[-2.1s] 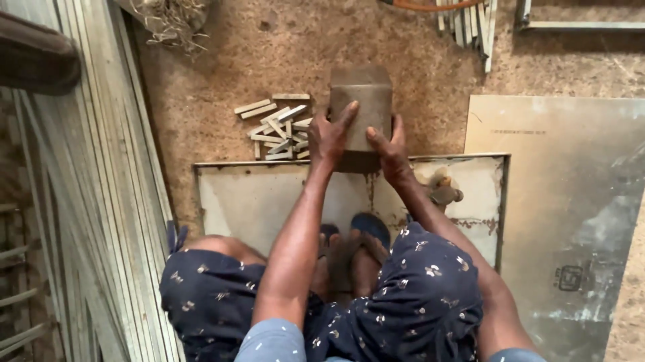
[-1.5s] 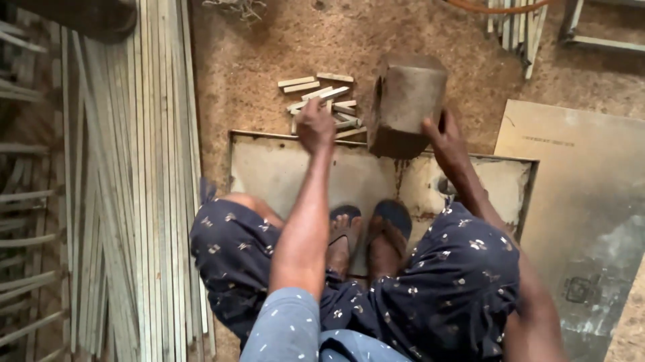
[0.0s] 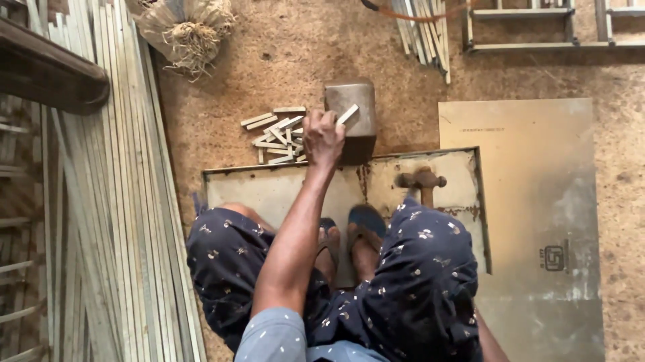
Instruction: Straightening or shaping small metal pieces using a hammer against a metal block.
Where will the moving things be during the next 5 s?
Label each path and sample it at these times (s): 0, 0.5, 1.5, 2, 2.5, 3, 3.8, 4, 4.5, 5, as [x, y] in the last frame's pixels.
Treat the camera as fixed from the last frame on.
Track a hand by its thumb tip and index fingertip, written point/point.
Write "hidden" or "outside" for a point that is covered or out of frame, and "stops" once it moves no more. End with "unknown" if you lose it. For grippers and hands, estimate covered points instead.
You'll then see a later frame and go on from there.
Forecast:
ball-peen hammer with wooden handle: [424, 192] [537, 108] [549, 162] [450, 103] [412, 145] [405, 147] [400, 144] [439, 113] [403, 115] [412, 142]
short square metal bar: [346, 116] [348, 117] [353, 116] [355, 117] [353, 112] [345, 111] [351, 109] stops
left hand: [337, 124]/[334, 118] [341, 126]/[338, 125] [347, 125]/[341, 119] [350, 125]/[345, 122] [351, 123]/[343, 114] [344, 116]/[337, 111] [351, 114]/[347, 107] [352, 114]/[350, 107] [352, 117]/[349, 107] [348, 110]/[346, 100]
right hand: [439, 217]/[442, 205] [466, 166]/[488, 154] [514, 148]/[540, 127] [439, 168]/[451, 158] [418, 197]/[424, 183] [414, 199]/[421, 184] [398, 199]/[413, 176] [430, 183]/[448, 163] [422, 182]/[432, 158] [422, 202]/[429, 175]

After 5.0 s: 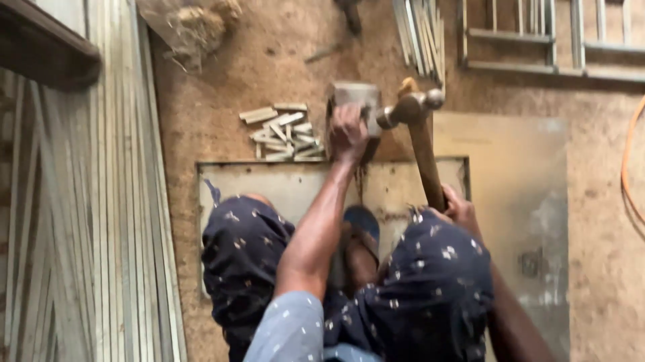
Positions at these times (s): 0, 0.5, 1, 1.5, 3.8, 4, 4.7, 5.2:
ball-peen hammer with wooden handle: [422, 149] [556, 103] [429, 129] [503, 94] [404, 216] stops
short square metal bar: [364, 111] [361, 109] [360, 108] [364, 104] [368, 107] [363, 109] [360, 167] [357, 190]
left hand: [359, 112]/[359, 102] [356, 117]/[352, 113] [354, 113]/[351, 111] [359, 113]/[355, 112] [362, 116]/[358, 106] [358, 115]/[355, 109] [354, 164]/[349, 157] [354, 184]/[349, 177]
right hand: [427, 208]/[435, 183] [481, 155]/[506, 143] [433, 187]/[444, 166] [462, 142]/[479, 134] unknown

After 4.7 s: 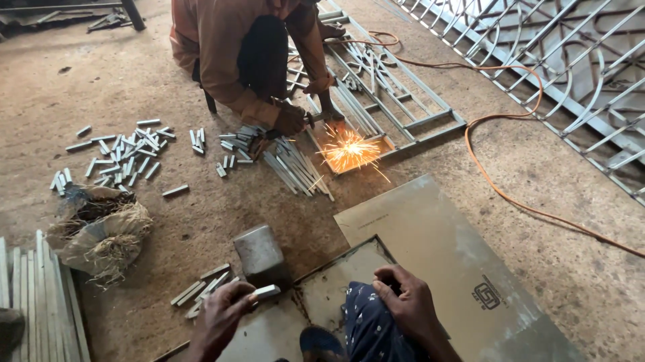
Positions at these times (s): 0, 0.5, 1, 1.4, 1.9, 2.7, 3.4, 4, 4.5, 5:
short square metal bar: [263, 293] [266, 311] [254, 309] [257, 309] [261, 298] [272, 287] [260, 271] [274, 258] [296, 251] [315, 246]
left hand: [254, 293]/[253, 292] [260, 308]/[256, 306] [247, 311]/[245, 310] [253, 309]/[247, 303] [255, 298]/[252, 295] [268, 283]/[263, 285] [265, 266]/[267, 268] [267, 260]/[268, 260] [288, 247]/[287, 248] [312, 237]/[308, 239]
right hand: [376, 283]/[379, 274] [366, 278]/[370, 271] [367, 255]/[371, 251] [363, 247]/[366, 243] [377, 252]/[377, 249] [390, 260]/[390, 258] [396, 263]/[395, 263] [401, 266]/[401, 267] [418, 264]/[419, 264] [426, 264]/[425, 264]

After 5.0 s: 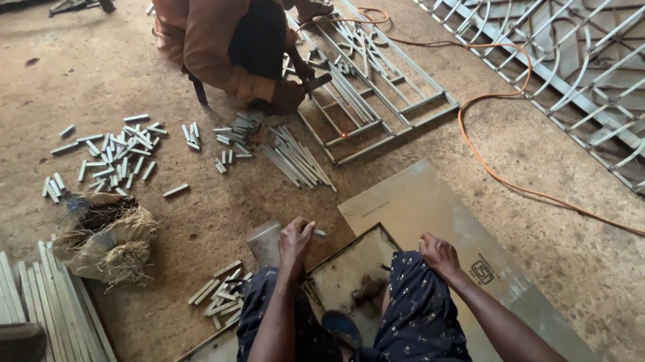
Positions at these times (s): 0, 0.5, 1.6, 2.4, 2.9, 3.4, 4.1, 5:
short square metal bar: [316, 232] [318, 230] [312, 220] [290, 228] [294, 263] [313, 264] [320, 258] [285, 246]
left hand: [314, 224]/[309, 226] [315, 222]/[310, 223] [309, 220]/[307, 217] [285, 227]/[285, 227] [289, 256]/[288, 255] [308, 262]/[309, 256] [312, 265]/[313, 255] [290, 252]/[288, 255]
right hand: [424, 241]/[423, 241] [423, 242]/[424, 243] [427, 241]/[427, 242] [436, 181]/[431, 185] [353, 265]/[353, 249] [334, 280]/[324, 249] [331, 255]/[328, 258] [322, 267]/[322, 255]

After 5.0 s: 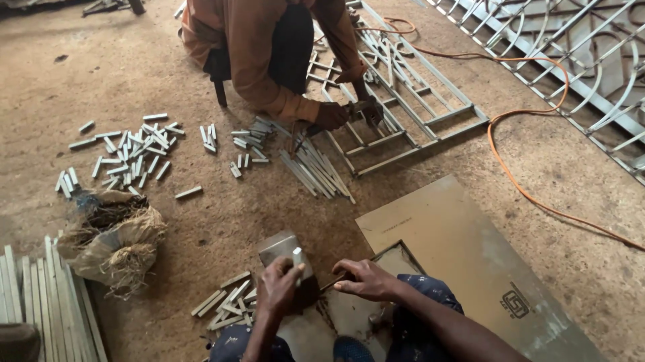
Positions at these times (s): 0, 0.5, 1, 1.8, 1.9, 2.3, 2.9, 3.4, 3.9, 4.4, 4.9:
short square metal bar: [297, 261] [251, 257] [241, 291] [193, 308] [196, 305] [209, 291] [236, 259] [293, 255] [307, 254] [305, 254] [306, 266]
left hand: [303, 269]/[301, 271] [245, 252]/[249, 252] [248, 292]/[251, 296] [199, 309]/[191, 303] [202, 319]/[191, 308] [204, 317]/[200, 317] [246, 268]/[240, 260] [302, 255]/[281, 245] [313, 250]/[290, 237] [308, 253]/[296, 253] [295, 270]/[294, 267]
right hand: [336, 288]/[336, 273] [295, 256]/[296, 244] [280, 253]/[282, 236] [269, 256]/[271, 244] [268, 256]/[270, 243] [270, 248]/[273, 238] [326, 257]/[323, 245] [463, 286]/[460, 274] [461, 294]/[458, 281] [481, 320]/[476, 306] [478, 309]/[474, 297]

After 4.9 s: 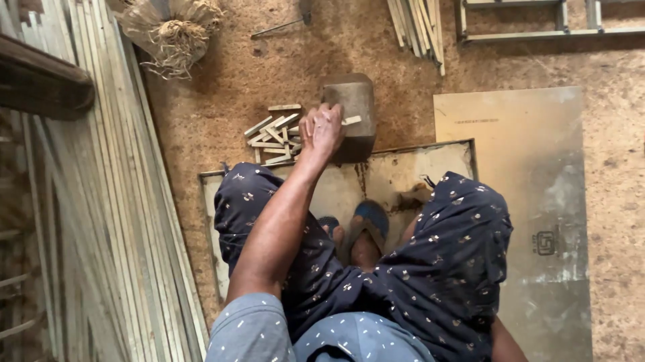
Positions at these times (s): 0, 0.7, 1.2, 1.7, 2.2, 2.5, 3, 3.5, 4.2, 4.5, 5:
ball-peen hammer with wooden handle: [414, 199] [500, 196] [539, 144] [532, 132] [449, 137] [459, 130] [423, 193] [425, 117] [530, 183] [389, 136] [515, 101]
short square metal bar: [349, 121] [348, 113] [353, 114] [352, 112] [352, 113] [351, 114] [347, 116] [340, 119] [339, 114] [340, 117] [338, 111]
left hand: [336, 118]/[336, 115] [355, 119]/[349, 116] [359, 123]/[349, 121] [356, 121]/[348, 116] [352, 122]/[349, 118] [355, 125]/[347, 117] [335, 120]/[337, 118] [327, 125]/[328, 126] [328, 120]/[323, 121] stops
right hand: [483, 241]/[488, 230] [467, 231]/[480, 216] [441, 172]/[456, 161] [455, 168]/[482, 148] [422, 183]/[433, 175] [420, 169]/[433, 157] [403, 223]/[411, 211] [398, 156]/[409, 145] [451, 169]/[474, 154] [394, 166]/[401, 158] [431, 130]/[462, 114]

